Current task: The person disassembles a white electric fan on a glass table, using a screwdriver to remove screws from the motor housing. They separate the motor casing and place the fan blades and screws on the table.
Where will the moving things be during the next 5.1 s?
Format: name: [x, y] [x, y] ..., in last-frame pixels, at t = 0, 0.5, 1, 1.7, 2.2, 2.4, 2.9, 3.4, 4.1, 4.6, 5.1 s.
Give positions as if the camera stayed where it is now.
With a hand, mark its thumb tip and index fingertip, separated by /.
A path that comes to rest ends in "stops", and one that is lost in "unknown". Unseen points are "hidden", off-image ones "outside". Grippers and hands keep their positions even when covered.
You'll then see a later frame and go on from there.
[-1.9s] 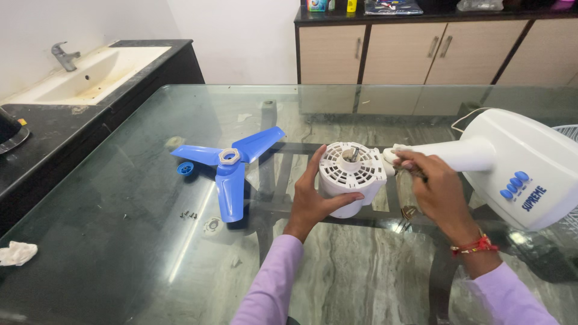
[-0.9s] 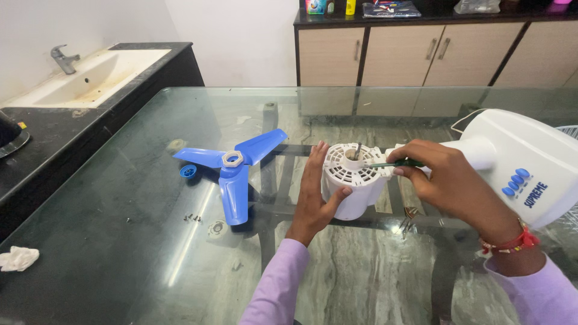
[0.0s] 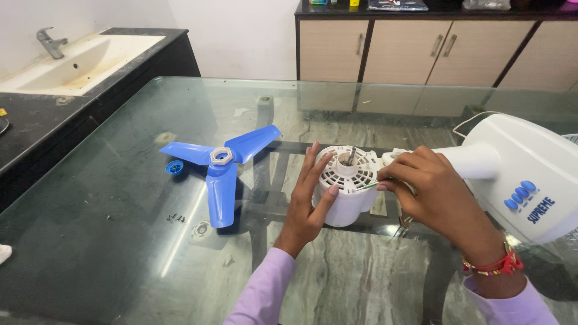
green-handled screwdriver: [374, 184] [371, 184] [370, 180] [371, 184] [378, 191] [375, 192] [376, 191] [371, 198] [373, 195] stops
left hand: [335, 187]/[330, 153] [338, 188]/[333, 154] [339, 188]/[334, 154] [341, 189]/[332, 160] [341, 190]/[335, 160] [342, 189]/[336, 162] [344, 193]/[336, 160] [346, 189]/[336, 158] [349, 187]/[333, 189] [349, 187]/[329, 187] [350, 185]/[327, 190]
right hand: [384, 188]/[382, 176] [386, 184]/[381, 176] [392, 177]/[376, 173] [397, 186]/[379, 177] [387, 190]/[388, 188] [389, 191]/[389, 191] [387, 188]/[390, 189] [382, 200]/[387, 204] [381, 200]/[384, 199] stops

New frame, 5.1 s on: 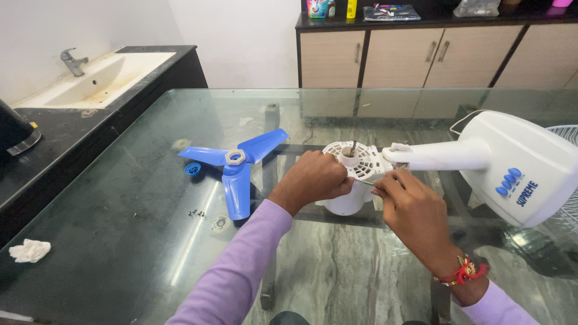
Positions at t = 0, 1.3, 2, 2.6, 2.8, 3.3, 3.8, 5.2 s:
green-handled screwdriver: [371, 184] [354, 207] [355, 205] [356, 202] [355, 202] [352, 204] [350, 198] [355, 199]
left hand: [349, 178]/[329, 184] [348, 179]/[327, 174] [348, 182]/[327, 177] [350, 183]/[328, 179] [349, 183]/[329, 179] [347, 181]/[329, 179] [325, 173]/[327, 163] [347, 196]/[317, 149]
right hand: [374, 191]/[379, 188] [347, 215]/[354, 210] [347, 215]/[357, 208] [347, 209]/[359, 208] [345, 210]/[355, 205] [343, 210]/[353, 206] [340, 207]/[351, 202] [360, 208]/[362, 203]

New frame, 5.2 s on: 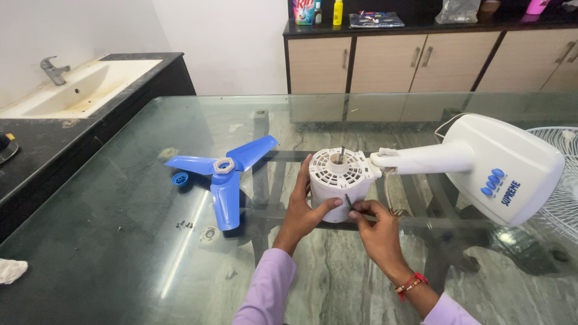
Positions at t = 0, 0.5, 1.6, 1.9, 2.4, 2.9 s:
right hand: [354, 213]/[356, 207] [353, 212]/[353, 212] [351, 211]/[353, 213] [349, 214]/[352, 217] [350, 216]/[358, 227] [354, 220]/[366, 225]

